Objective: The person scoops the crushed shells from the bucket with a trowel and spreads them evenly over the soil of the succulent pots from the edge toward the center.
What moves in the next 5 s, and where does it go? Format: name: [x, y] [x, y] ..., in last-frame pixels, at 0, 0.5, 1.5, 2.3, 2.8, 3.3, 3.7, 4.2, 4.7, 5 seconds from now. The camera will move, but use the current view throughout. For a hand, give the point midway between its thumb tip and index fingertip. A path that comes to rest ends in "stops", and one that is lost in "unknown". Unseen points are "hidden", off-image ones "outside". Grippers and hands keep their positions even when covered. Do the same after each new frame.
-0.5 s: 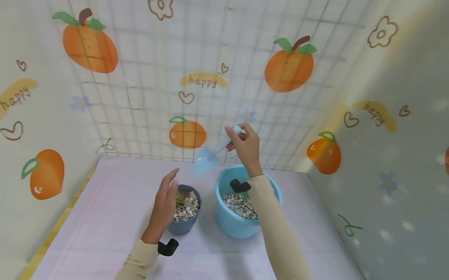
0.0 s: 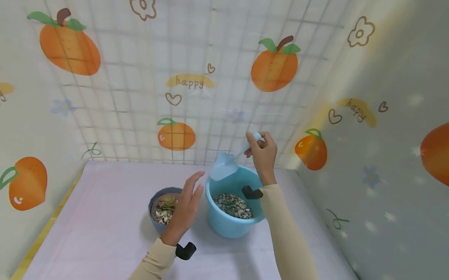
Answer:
light blue plastic trowel: [232, 159] [240, 172] [232, 185] [229, 188] [228, 191] [227, 195] stops
left hand: [218, 176] [230, 182] [230, 190] stops
right hand: [262, 135] [268, 150] [249, 172] [246, 176] [248, 178] [247, 179] [247, 179] [247, 178] [248, 177] [245, 172]

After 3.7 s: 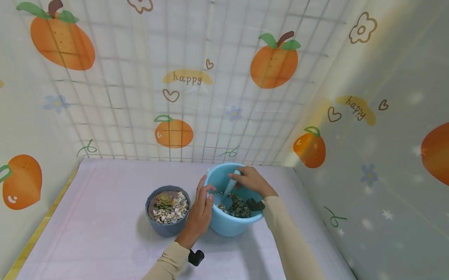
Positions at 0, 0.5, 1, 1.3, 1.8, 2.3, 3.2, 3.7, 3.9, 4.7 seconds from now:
light blue plastic trowel: [227, 193] [227, 194] [228, 194] [229, 193] [230, 192] [233, 190] [236, 187] [236, 179] [233, 175] [195, 173]
left hand: [228, 189] [228, 189] [228, 189] [228, 189] [228, 189] [228, 189] [228, 184] [221, 179] [213, 174] [171, 172]
right hand: [245, 177] [245, 176] [247, 175] [244, 170] [246, 164] [251, 159] [257, 154] [260, 148] [257, 143] [221, 141]

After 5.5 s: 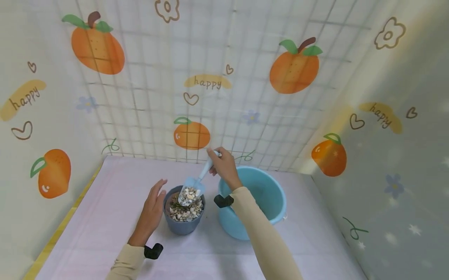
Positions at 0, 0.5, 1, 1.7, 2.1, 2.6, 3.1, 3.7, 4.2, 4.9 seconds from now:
light blue plastic trowel: [198, 182] [199, 184] [199, 183] [197, 183] [198, 182] [200, 181] [203, 177] [205, 176] [202, 173] [198, 169]
left hand: [182, 182] [186, 189] stops

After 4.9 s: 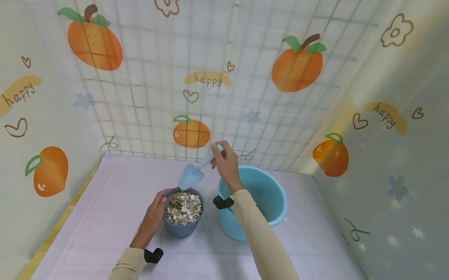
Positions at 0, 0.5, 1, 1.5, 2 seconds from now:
light blue plastic trowel: [198, 169] [199, 165] [219, 152] [254, 166] [249, 190]
left hand: [185, 190] [185, 191] [188, 175] [227, 174] [245, 184]
right hand: [226, 146] [229, 144] [253, 131] [284, 141] [270, 163]

